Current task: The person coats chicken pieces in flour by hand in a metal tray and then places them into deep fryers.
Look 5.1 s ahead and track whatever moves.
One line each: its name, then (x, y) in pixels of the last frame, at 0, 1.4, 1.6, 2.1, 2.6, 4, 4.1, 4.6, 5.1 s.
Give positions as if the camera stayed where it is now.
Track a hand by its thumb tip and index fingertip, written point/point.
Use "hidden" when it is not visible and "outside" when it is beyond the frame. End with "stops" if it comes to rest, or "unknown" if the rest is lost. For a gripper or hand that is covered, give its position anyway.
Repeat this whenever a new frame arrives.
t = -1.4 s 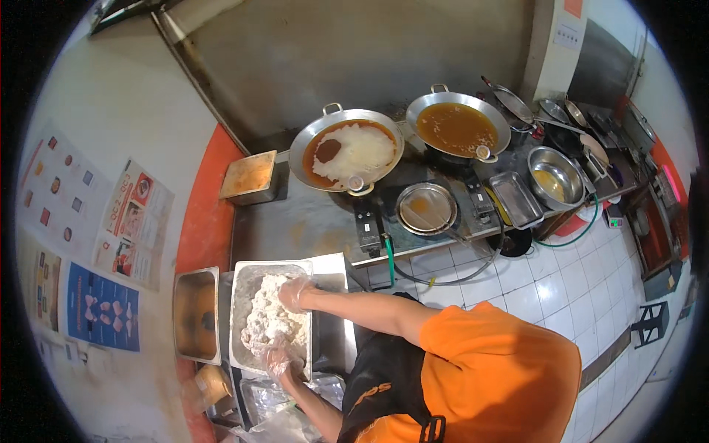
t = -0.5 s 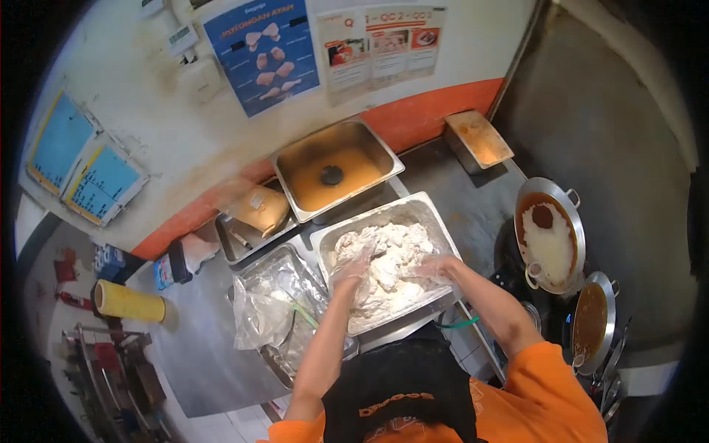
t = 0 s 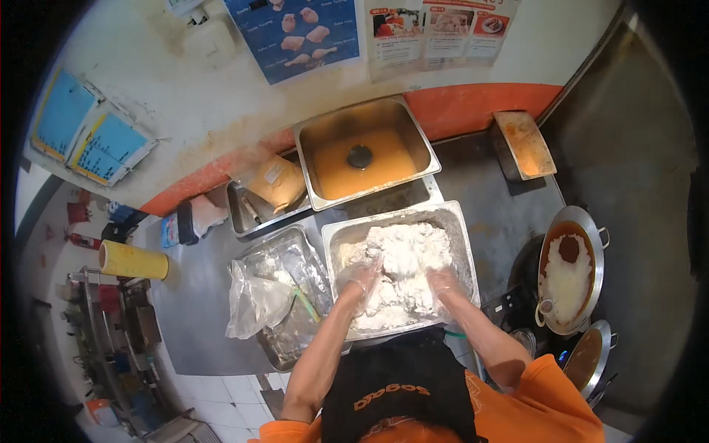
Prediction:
left hand: (377, 261)/(372, 262) (381, 239)/(368, 247) (404, 233)/(386, 245) (395, 242)/(387, 244) (418, 246)/(401, 251) (350, 270)/(376, 266) (360, 265)/(384, 267) (369, 268)/(383, 272) (383, 245)/(390, 247)
right hand: (430, 272)/(432, 276) (430, 269)/(427, 268) (409, 246)/(406, 249) (435, 257)/(429, 261) (428, 253)/(431, 240) (413, 250)/(422, 242) (420, 245)/(428, 244) (404, 267)/(418, 247) (402, 246)/(396, 233)

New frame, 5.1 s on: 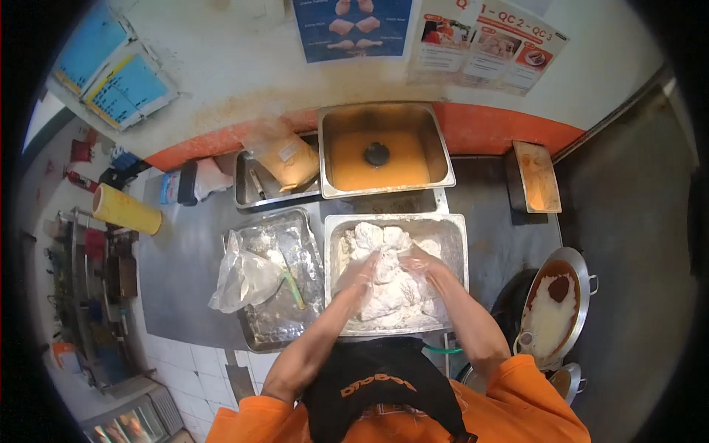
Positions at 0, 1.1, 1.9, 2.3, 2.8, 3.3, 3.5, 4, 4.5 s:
left hand: (373, 247)/(379, 250) (352, 281)/(360, 277) (348, 268)/(358, 267) (357, 258)/(372, 262) (354, 240)/(357, 245) (347, 276)/(360, 277) (366, 272)/(374, 273) (341, 275)/(368, 280) (360, 271)/(374, 274)
right hand: (392, 251)/(388, 238) (410, 274)/(426, 262) (406, 267)/(417, 260) (384, 280)/(398, 252) (383, 249)/(383, 248) (396, 280)/(413, 256) (403, 283)/(413, 255) (412, 287)/(416, 264) (417, 302)/(429, 284)

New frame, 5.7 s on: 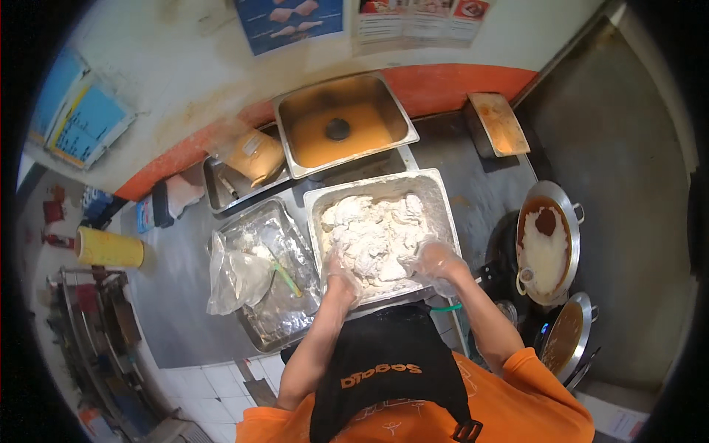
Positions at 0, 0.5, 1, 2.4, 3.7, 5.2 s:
left hand: (338, 241)/(355, 237) (340, 242)/(349, 237) (331, 237)/(344, 232) (345, 229)/(368, 224) (337, 232)/(348, 230) (365, 200)/(373, 201)
right hand: (406, 266)/(427, 261) (410, 255)/(414, 250) (414, 245)/(416, 243) (386, 223)/(385, 224) (406, 233)/(414, 227) (401, 210)/(399, 210)

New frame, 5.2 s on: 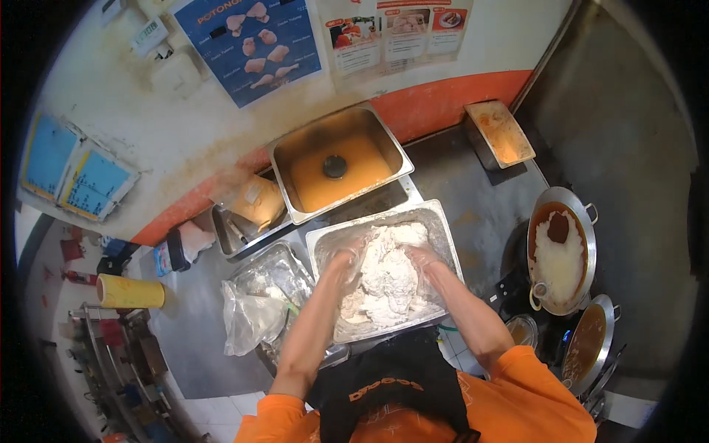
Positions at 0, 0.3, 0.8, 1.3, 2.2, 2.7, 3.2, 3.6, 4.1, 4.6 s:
pile of floured chicken pieces: (387, 274) (380, 274) (375, 279) (369, 281) (372, 282) (380, 278) (374, 280) stops
left hand: (363, 236)/(372, 236) (353, 245)/(355, 240) (342, 283)/(351, 283) (340, 276)/(354, 273) (361, 292)/(369, 281) (358, 280)/(370, 275) (342, 288)/(358, 283) (350, 276)/(377, 269) (343, 277)/(363, 274) (356, 289)/(369, 281)
right hand: (399, 243)/(399, 241) (391, 275)/(399, 250) (387, 243)/(393, 237) (377, 274)/(391, 258) (381, 274)/(391, 261) (394, 287)/(400, 267) (400, 263)/(412, 247) (372, 269)/(382, 254) (383, 259)/(397, 255) (397, 276)/(408, 256)

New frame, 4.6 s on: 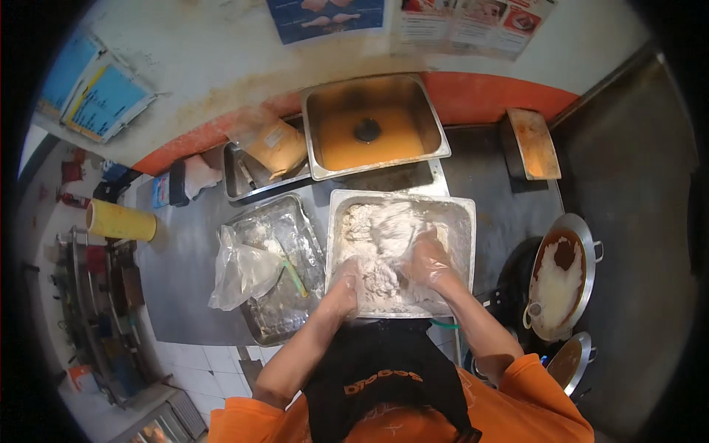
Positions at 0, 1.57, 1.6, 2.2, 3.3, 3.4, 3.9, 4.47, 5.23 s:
left hand: (366, 262)/(381, 257) (349, 252)/(368, 253) (350, 252)/(367, 253) (376, 275)/(384, 264) (364, 251)/(359, 244) (368, 252)/(356, 236) (355, 248)/(365, 253) (344, 243)/(374, 243) (359, 246)/(373, 242)
right hand: (411, 258)/(426, 240) (420, 240)/(426, 231) (423, 238)/(431, 231) (397, 260)/(413, 234) (400, 258)/(405, 246) (397, 268)/(400, 249) (388, 228)/(395, 228) (379, 268)/(392, 221) (388, 248)/(392, 227)

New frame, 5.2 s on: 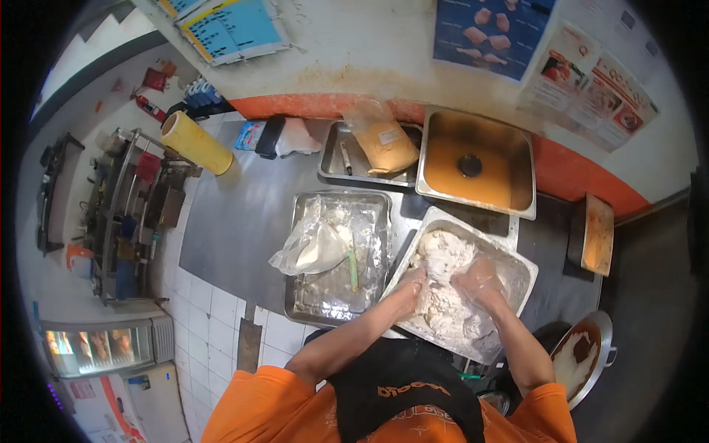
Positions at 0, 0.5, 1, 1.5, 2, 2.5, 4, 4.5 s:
pile of floured chicken pieces: (448, 284) (449, 285) (464, 284) (444, 270) (449, 262) (449, 275) stops
floured chicken piece: hidden hidden hidden hidden (444, 257) (437, 262) (437, 248) (507, 304)
floured chicken piece: hidden hidden hidden hidden (487, 277) (506, 298) (499, 277) (565, 365)
left hand: (431, 266)/(443, 267) (416, 277)/(421, 279) (461, 293)/(470, 269) (444, 289)/(454, 262) (432, 278)/(430, 272) (422, 275)/(432, 250) (436, 266)/(443, 239) (500, 313)/(510, 293)
right hand: (453, 278)/(463, 261) (500, 319)/(508, 304) (474, 265)/(484, 251) (493, 280)/(496, 275) (481, 297)/(484, 294) (502, 306)/(508, 303) (502, 290)/(508, 288) (556, 381)/(562, 366)

